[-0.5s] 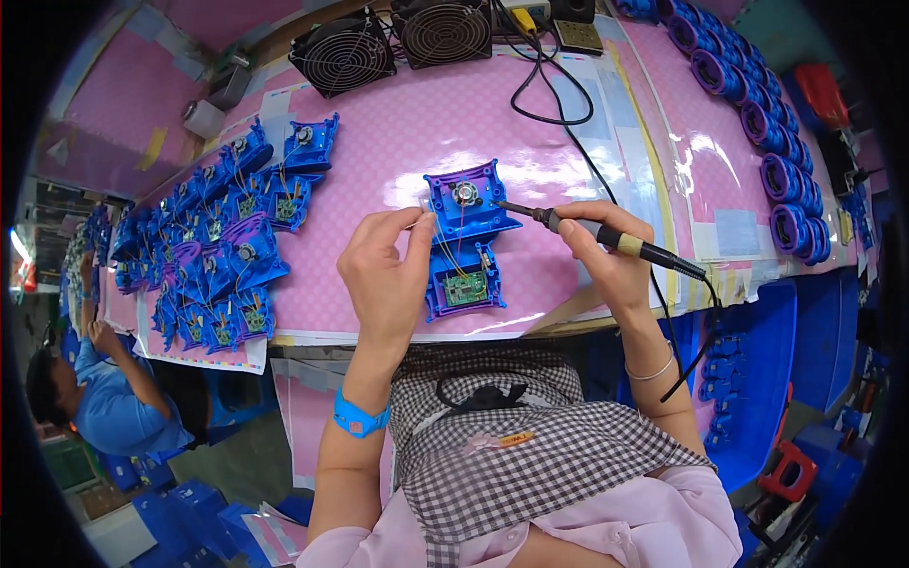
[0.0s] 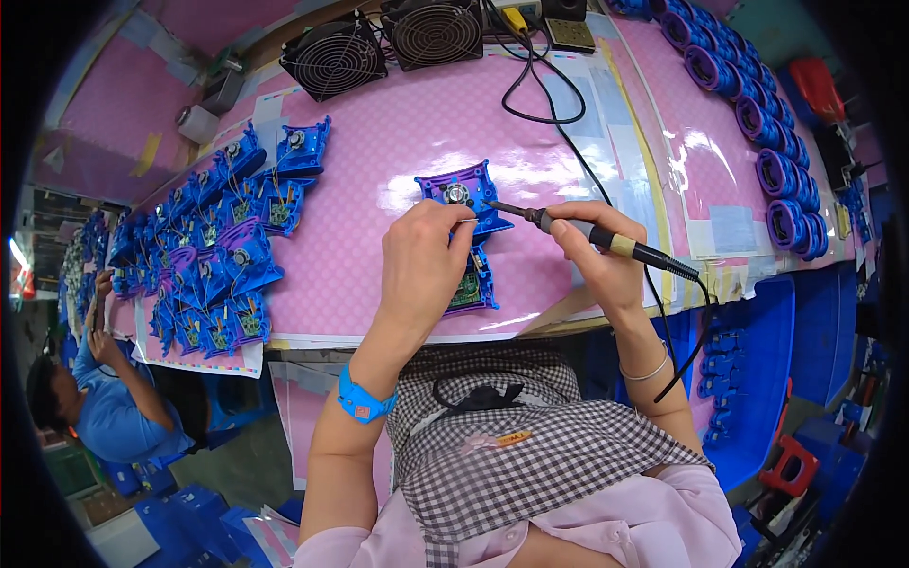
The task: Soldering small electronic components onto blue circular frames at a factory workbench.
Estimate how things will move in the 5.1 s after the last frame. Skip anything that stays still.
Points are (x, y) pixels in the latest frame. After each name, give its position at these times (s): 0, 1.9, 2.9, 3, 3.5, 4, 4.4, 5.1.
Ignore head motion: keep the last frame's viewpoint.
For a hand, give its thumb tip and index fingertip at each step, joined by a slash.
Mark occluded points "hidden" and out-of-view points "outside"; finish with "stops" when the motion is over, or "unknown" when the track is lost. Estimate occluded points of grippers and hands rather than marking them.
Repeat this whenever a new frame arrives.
soldering iron: (596, 236) (612, 239) (582, 249) (575, 247) (572, 249) (624, 245) (727, 223) (720, 230)
blue housing half with speaker: (460, 197) (460, 197) (460, 197) (460, 197) (460, 197) (460, 197) (460, 197) (372, 232)
blue housing half with circuit board: (472, 281) (472, 281) (472, 281) (472, 281) (472, 281) (472, 281) (472, 281) (311, 286)
blue housing half with speaker: (790, 223) (790, 223) (790, 223) (790, 223) (790, 223) (790, 223) (790, 223) (733, 185)
blue housing half with circuit board: (780, 230) (780, 230) (780, 230) (780, 230) (780, 230) (780, 230) (780, 230) (726, 208)
left hand: (467, 222)/(466, 217) (470, 221)/(467, 212) (439, 220)/(436, 207) (441, 221)/(439, 209) (445, 224)/(445, 214) (443, 220)/(439, 213) (426, 221)/(423, 211) (367, 276)/(365, 271)
right hand: (555, 224)/(552, 209) (582, 224)/(579, 205) (550, 240)/(544, 224) (541, 237)/(535, 221) (535, 243)/(530, 225) (591, 223)/(585, 206) (718, 185)/(715, 171) (784, 212)/(793, 213)

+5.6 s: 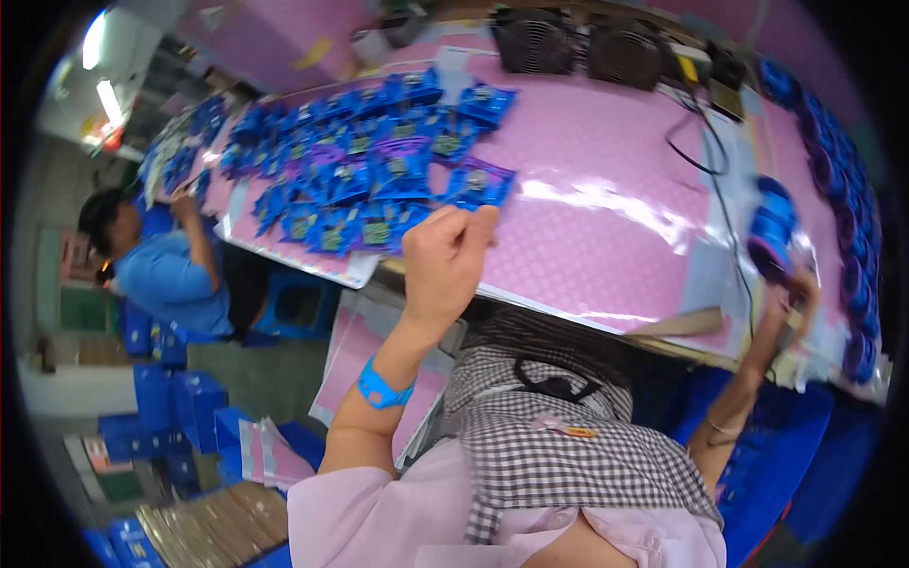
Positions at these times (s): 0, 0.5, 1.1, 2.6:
soldering iron: (790, 305) (684, 263) (680, 246) (687, 298)
blue housing half with speaker: (773, 224) (630, 226) (669, 193) (623, 212)
blue housing half with circuit board: (766, 256) (606, 261) (558, 277) (558, 277)
left hand: (493, 219)/(485, 231) (587, 263)/(566, 258) (532, 300)/(517, 295) (598, 222)/(600, 213)
right hand: (776, 277)/(790, 265) (654, 264)/(667, 242) (664, 245)/(673, 236) (665, 283)/(671, 260)

